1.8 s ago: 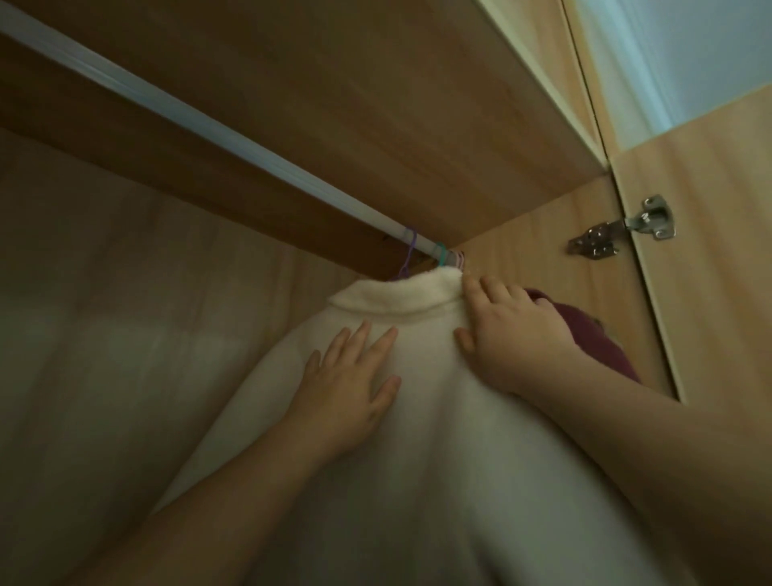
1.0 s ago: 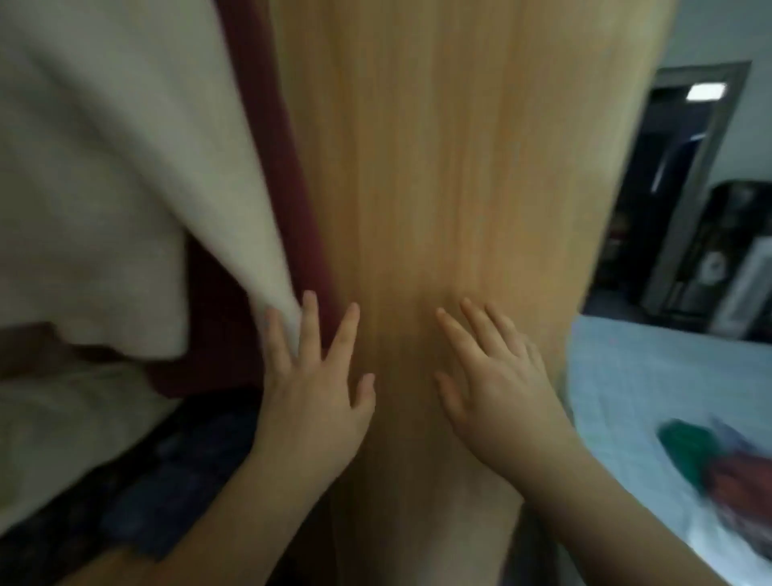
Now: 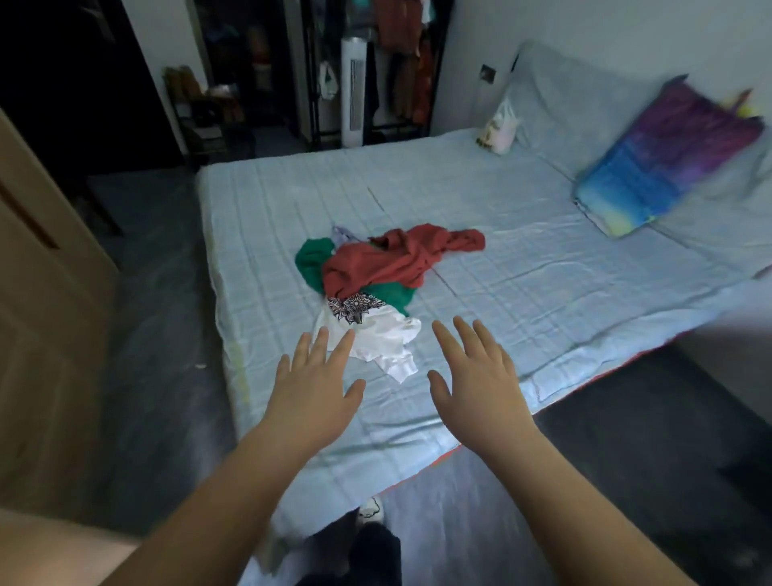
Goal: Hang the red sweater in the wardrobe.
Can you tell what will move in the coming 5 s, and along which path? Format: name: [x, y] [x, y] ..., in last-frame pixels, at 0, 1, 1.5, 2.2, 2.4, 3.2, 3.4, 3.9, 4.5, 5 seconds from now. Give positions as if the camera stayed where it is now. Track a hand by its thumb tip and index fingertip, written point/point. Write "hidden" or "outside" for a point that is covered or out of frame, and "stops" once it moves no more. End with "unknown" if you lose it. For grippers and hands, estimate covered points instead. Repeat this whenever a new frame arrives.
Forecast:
red sweater with black dashes on an orange hanger: [384, 261] [384, 261] [379, 277] [384, 291] [383, 276] [389, 199] [392, 183] [403, 159] [486, 145] [504, 185]
left hand: [361, 374]/[347, 324] [364, 226]/[349, 214] [351, 239]/[340, 235] [354, 245]/[349, 246] [352, 230]/[349, 233] [340, 107]/[344, 107] [326, 30]/[330, 36] outside outside outside
right hand: [432, 376]/[441, 326] [402, 232]/[399, 217] [387, 231]/[385, 222] [397, 245]/[392, 244] [399, 227]/[393, 228] [434, 122]/[431, 84] [451, 75]/[458, 61] outside/[459, 7] outside outside

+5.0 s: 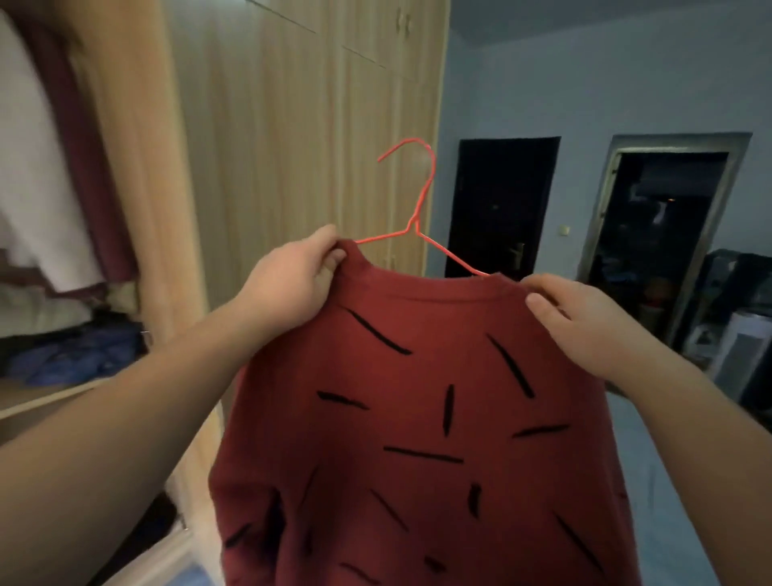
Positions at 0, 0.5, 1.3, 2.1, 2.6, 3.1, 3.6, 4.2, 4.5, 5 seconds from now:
red sweater with black dashes on an orange hanger: [428, 447] [170, 405] outside outside outside outside outside outside outside outside
left hand: [342, 250]/[336, 252] [45, 250]/[54, 249] outside outside outside outside outside outside outside outside
right hand: [527, 292]/[511, 293] [257, 245]/[270, 256] [18, 257]/[37, 266] outside outside outside outside outside outside outside

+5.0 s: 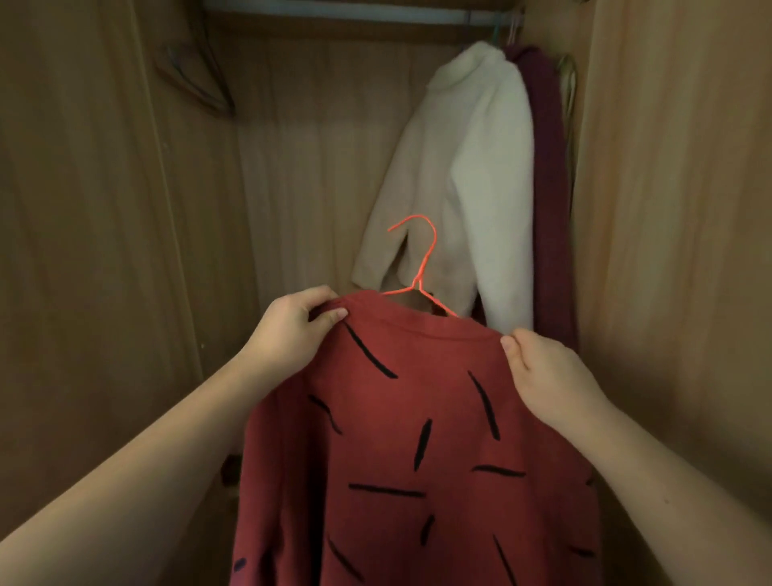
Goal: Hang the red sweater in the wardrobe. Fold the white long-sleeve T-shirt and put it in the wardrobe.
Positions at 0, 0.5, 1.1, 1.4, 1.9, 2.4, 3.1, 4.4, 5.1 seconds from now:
red sweater with black dashes on an orange hanger: [416, 465] [434, 305] [437, 186] [447, 141] [452, 138] [438, 179] hidden hidden hidden
left hand: [344, 310]/[343, 314] [375, 214]/[360, 217] [397, 124]/[383, 108] [420, 90]/[418, 61] [430, 96]/[424, 75] [466, 113]/[468, 78] outside unknown
right hand: [502, 338]/[516, 358] [488, 209]/[499, 210] [481, 80]/[492, 85] [483, 37]/[495, 44] [465, 53]/[475, 46] [482, 116]/[487, 88] unknown

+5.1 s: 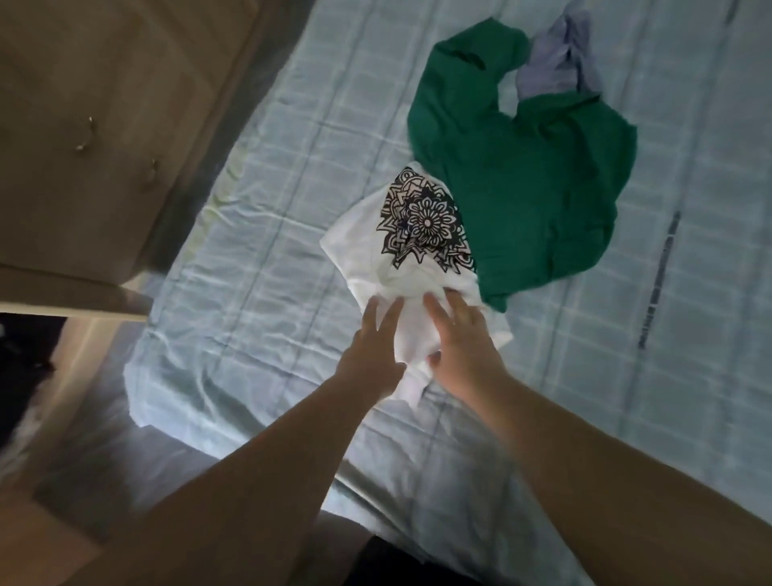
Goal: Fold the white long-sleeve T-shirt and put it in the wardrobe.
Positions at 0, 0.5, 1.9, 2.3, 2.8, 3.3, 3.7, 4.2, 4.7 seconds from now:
white long-sleeve T-shirt with mandala print: [408, 266] [417, 306] outside outside hidden hidden hidden hidden hidden
left hand: [403, 363]/[400, 297] [383, 394]/[403, 373] unknown
right hand: [432, 355]/[429, 294] [456, 396]/[439, 375] unknown

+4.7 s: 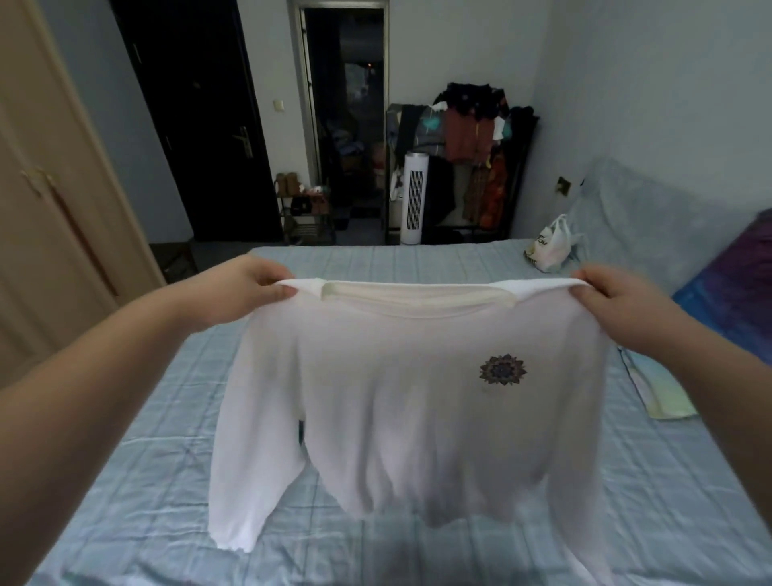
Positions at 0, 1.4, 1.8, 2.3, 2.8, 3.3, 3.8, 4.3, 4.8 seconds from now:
white long-sleeve T-shirt with mandala print: [422, 399] [450, 455] [447, 463] [453, 481] [453, 481] [451, 478] [455, 479] [440, 478] [467, 461]
left hand: [293, 288]/[297, 298] [399, 371]/[395, 374] [398, 385]/[393, 383] [417, 418]/[414, 403] [412, 560]/[410, 535] [383, 560]/[367, 557] [381, 573]/[365, 563] [514, 506]/[513, 486] [636, 509]/[625, 517]
right hand: [571, 285]/[571, 302] [486, 373]/[491, 376] [481, 385]/[485, 383] [485, 416]/[486, 401] [512, 556]/[511, 534] [547, 565]/[560, 557] [559, 568]/[573, 577] [587, 552]/[604, 564] [666, 518]/[661, 513]

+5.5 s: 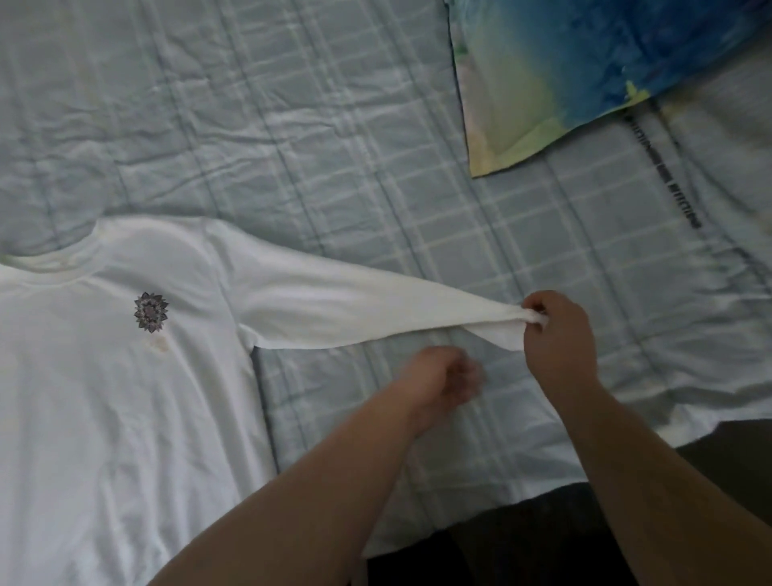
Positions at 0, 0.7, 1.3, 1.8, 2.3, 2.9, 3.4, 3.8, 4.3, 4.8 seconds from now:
white long-sleeve T-shirt with mandala print: [121, 405] [151, 385] [175, 360] [155, 369] [90, 415] [165, 397] [167, 398] [158, 406] [98, 405] [59, 424]
left hand: [465, 361]/[477, 364] [473, 375]/[490, 377] [450, 321]/[452, 276] [458, 312]/[455, 287] [195, 296]/[204, 288] outside outside outside outside outside
right hand: [535, 328]/[520, 311] [560, 344]/[553, 327] [594, 298]/[599, 300] [548, 290]/[550, 295] [275, 312]/[282, 269] [142, 319]/[153, 282] [148, 318]/[162, 278] [114, 330]/[128, 288] outside outside

